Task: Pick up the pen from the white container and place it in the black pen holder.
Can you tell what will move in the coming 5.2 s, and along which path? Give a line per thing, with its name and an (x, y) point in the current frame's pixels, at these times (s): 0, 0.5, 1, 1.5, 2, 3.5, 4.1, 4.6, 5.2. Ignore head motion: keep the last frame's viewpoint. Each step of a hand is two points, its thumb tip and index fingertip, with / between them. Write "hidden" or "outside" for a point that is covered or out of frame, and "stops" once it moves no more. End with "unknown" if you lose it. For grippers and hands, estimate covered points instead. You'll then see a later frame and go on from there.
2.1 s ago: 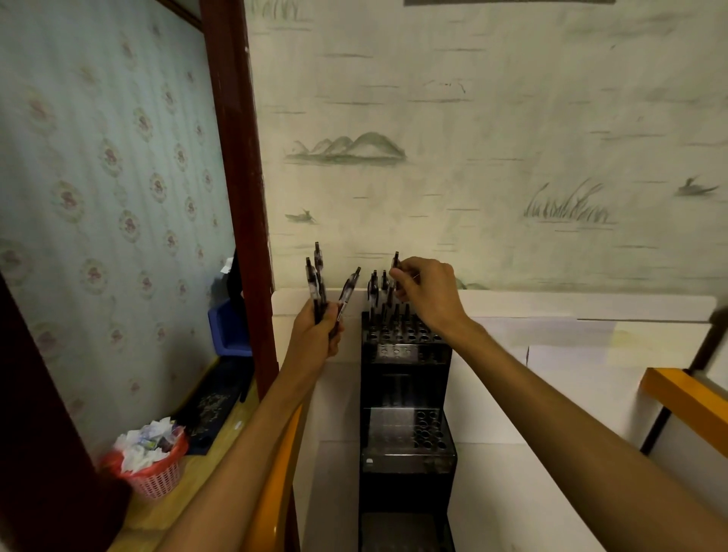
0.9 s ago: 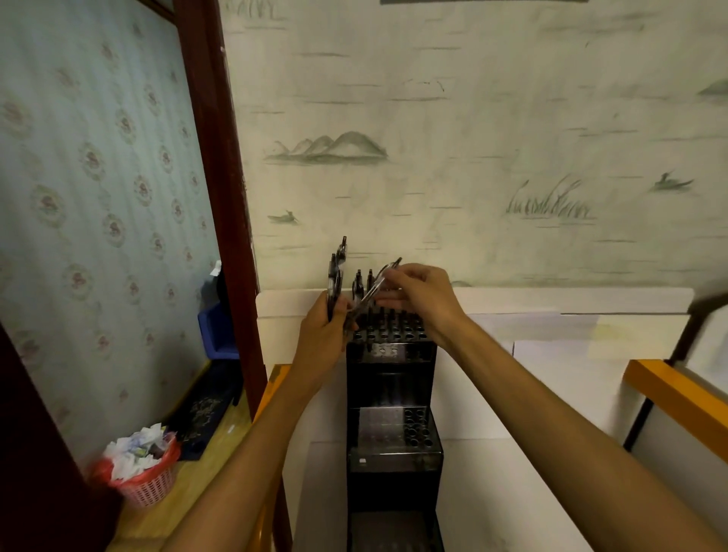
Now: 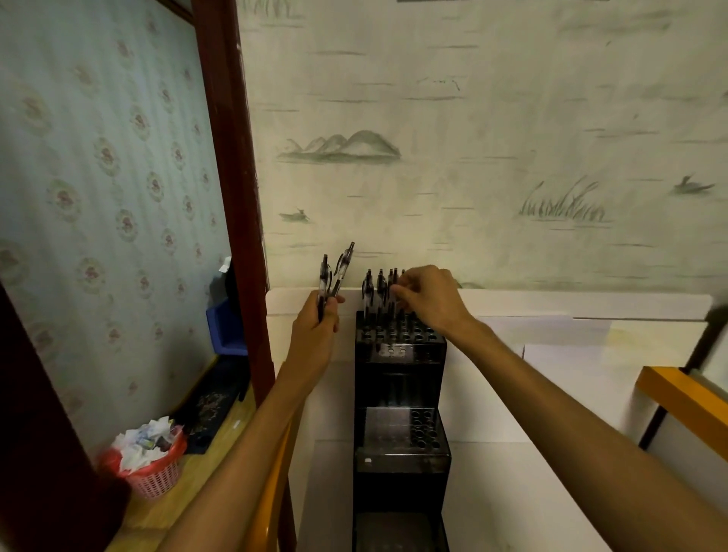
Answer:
black click pen: (342, 267) (371, 276) (397, 276) (414, 272) (407, 300) hidden hidden hidden hidden
bunch of black pens: (326, 285) (340, 286) (360, 289) (357, 293) (363, 294) (417, 297) hidden hidden hidden
left hand: (329, 299)/(342, 299) (346, 298)/(362, 305) (367, 299)/(374, 311) (351, 301)/(353, 311) (357, 301)/(356, 308) (367, 322)/(362, 308) (425, 339)/(421, 323) (656, 442)/(651, 412) outside
right hand: (392, 285)/(394, 294) (395, 282)/(396, 282) (407, 267)/(403, 271) (416, 262)/(416, 266) (404, 290)/(410, 304) (413, 287)/(418, 287) (457, 332)/(456, 327) (701, 459)/(691, 433) outside

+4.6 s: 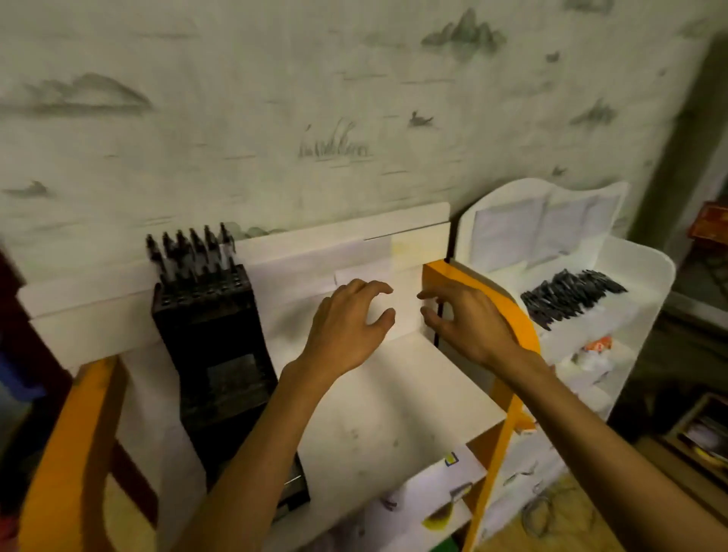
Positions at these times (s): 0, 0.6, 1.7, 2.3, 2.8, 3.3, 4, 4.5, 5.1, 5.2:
bunch of black pens: hidden hidden (539, 303) (531, 310) (520, 309) (519, 307) (529, 303) (510, 309) (512, 294) (509, 299)
left hand: (393, 307)/(392, 289) (633, 329)/(622, 310) (545, 312)/(532, 315) (524, 299)/(520, 315) (520, 303)/(504, 312) (522, 312)/(517, 318) (535, 309)/(529, 315) (510, 317)/(504, 324) (517, 288)/(516, 304) (515, 295)/(514, 311)
right hand: (423, 308)/(420, 295) (648, 345)/(635, 332) (579, 314)/(571, 309) (565, 297)/(557, 296) (560, 291)/(554, 292) (560, 288)/(553, 288) (566, 287)/(560, 287) (562, 284)/(556, 284) stops

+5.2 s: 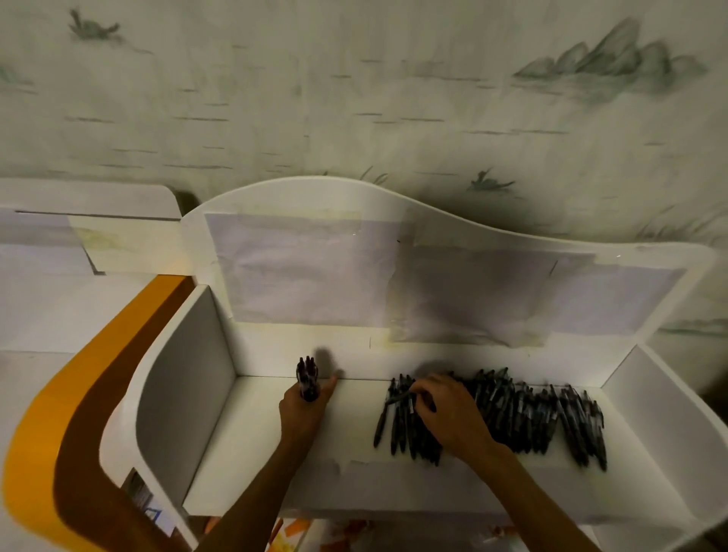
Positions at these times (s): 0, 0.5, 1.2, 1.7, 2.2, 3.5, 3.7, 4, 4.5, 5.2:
bunch of black pens: (307, 379) (297, 355) outside outside outside outside outside outside outside outside
left hand: (333, 376)/(324, 399) (318, 357)/(311, 369) outside outside outside outside outside outside outside outside
right hand: (416, 393)/(410, 390) (388, 369)/(380, 363) (95, 337)/(87, 329) outside outside outside outside outside outside outside

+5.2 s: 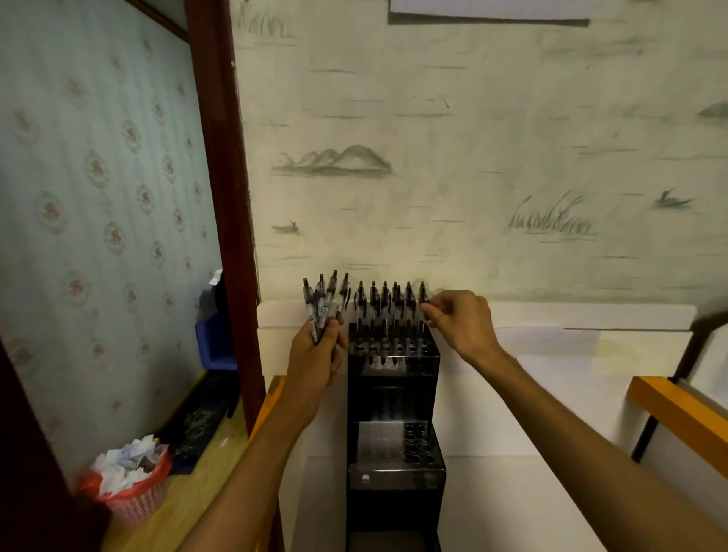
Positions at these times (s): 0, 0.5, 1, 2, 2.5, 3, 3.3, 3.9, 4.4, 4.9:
bunch of black pens: (323, 307) (336, 310) (333, 310) (305, 303) (329, 301) (306, 313) (304, 313) (301, 311) (306, 315) (343, 308)
black click pen: hidden (356, 303) (367, 305) (360, 315) (357, 319) (357, 319) (357, 319) (357, 319) (357, 319) hidden
black click pen: hidden hidden hidden hidden (350, 290) (386, 284) (389, 282) (378, 299) (372, 324) hidden
black click pen: hidden hidden hidden hidden hidden hidden (317, 296) (319, 293) (333, 296) (373, 293)
left hand: (332, 322)/(344, 325) (347, 326)/(353, 330) (343, 321)/(352, 328) (308, 314)/(324, 315) (334, 312)/(345, 310) (312, 318)/(326, 335) (307, 321)/(320, 328) (306, 320)/(316, 322) (315, 317)/(329, 322) (358, 313)/(369, 312)
right hand: (420, 304)/(424, 309) (415, 299)/(422, 320) (377, 290)/(376, 296) (357, 302)/(363, 307) (361, 288)/(359, 295) (392, 274)/(391, 281) (393, 272)/(393, 279) (374, 288)/(381, 300) (369, 309)/(380, 324) (378, 286)/(376, 294)

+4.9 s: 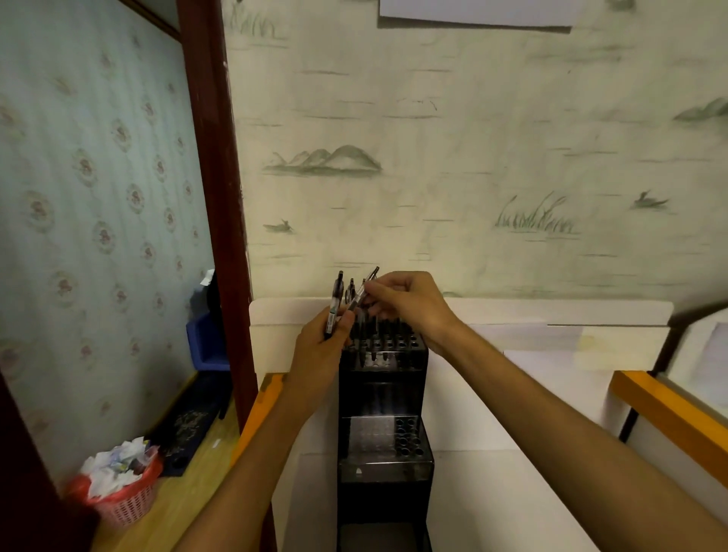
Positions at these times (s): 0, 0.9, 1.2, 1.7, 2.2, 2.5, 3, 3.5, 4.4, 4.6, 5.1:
black click pen: (363, 290) (380, 294) (375, 318) hidden hidden hidden hidden hidden hidden hidden hidden
black click pen: hidden (315, 286) (332, 284) (353, 290) (391, 294) (403, 284) (398, 292) (394, 318) hidden hidden hidden
left hand: (348, 310)/(359, 309) (307, 307)/(325, 318) (324, 304)/(337, 315) (345, 302)/(347, 307) (378, 317)/(371, 312) (358, 324)/(346, 309) (351, 331)/(346, 317) (354, 336)/(349, 324) (571, 396)/(563, 369) (724, 451)/(702, 416) outside
right hand: (367, 283)/(366, 291) (378, 281)/(383, 287) (372, 304)/(380, 312) (385, 290)/(380, 297) (407, 274)/(403, 282) (409, 270)/(406, 275) (398, 274)/(401, 279) (388, 304)/(392, 310) (602, 407)/(594, 388) outside outside

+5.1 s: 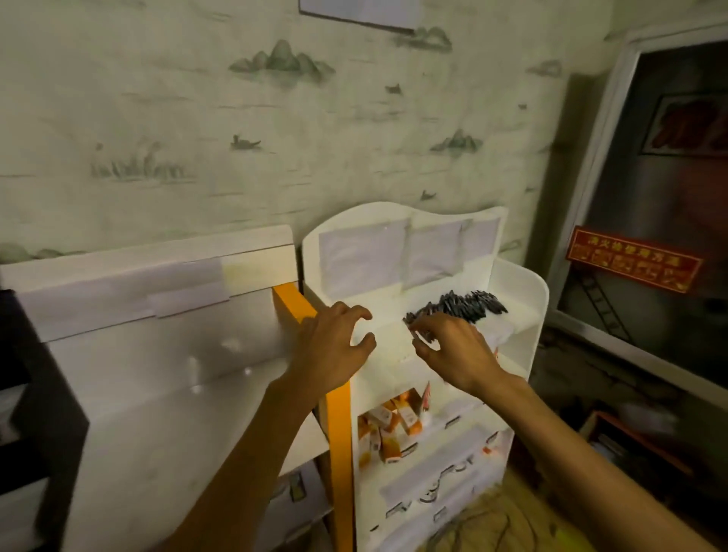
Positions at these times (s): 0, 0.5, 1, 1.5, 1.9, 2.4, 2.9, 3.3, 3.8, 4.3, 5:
bunch of black pens: hidden (413, 332) (413, 332) (413, 332) (413, 332) (405, 333) (395, 329) (404, 328) (398, 322) (406, 317) (380, 317)
left hand: (374, 332)/(370, 315) (427, 330)/(423, 320) (420, 321)/(414, 316) (420, 314)/(413, 312) (413, 319)/(407, 320) (412, 324)/(403, 334) (405, 329)/(399, 333) (423, 323)/(413, 334) (416, 322)/(409, 327) (425, 317)/(415, 325) (396, 313)/(398, 320)
right hand: (414, 339)/(410, 327) (460, 333)/(455, 324) (456, 322)/(450, 317) (452, 312)/(447, 311) (449, 308)/(443, 307) (443, 304)/(437, 303) (446, 302)/(441, 302) (448, 303)/(443, 304) (449, 301)/(443, 301) (450, 299)/(445, 299) (445, 296)/(440, 296)

